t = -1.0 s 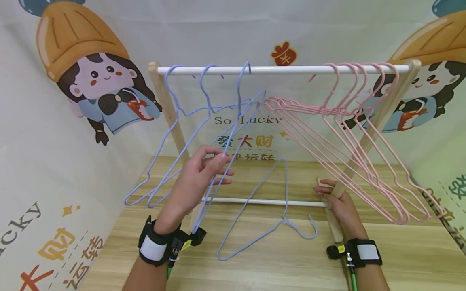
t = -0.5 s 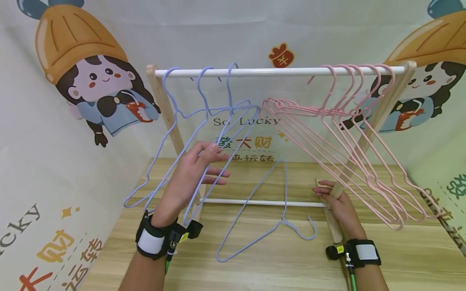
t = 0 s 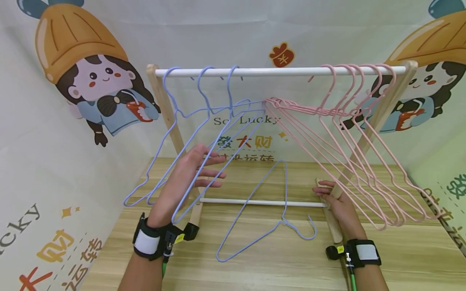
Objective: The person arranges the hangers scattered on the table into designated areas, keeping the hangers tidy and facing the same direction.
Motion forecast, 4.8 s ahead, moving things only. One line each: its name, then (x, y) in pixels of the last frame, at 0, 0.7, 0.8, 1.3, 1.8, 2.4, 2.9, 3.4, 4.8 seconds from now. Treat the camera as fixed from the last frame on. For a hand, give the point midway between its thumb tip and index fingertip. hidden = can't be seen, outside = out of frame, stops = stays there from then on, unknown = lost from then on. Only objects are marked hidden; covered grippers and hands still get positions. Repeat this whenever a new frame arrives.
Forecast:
blue wire hanger: (265, 212) (265, 212) (265, 212) (265, 212) (266, 211) (266, 205) (268, 201) (261, 185) (272, 150)
left hand: (208, 152) (215, 166) (219, 172) (243, 213) (240, 227) (241, 227) (251, 230) (251, 221) (261, 187)

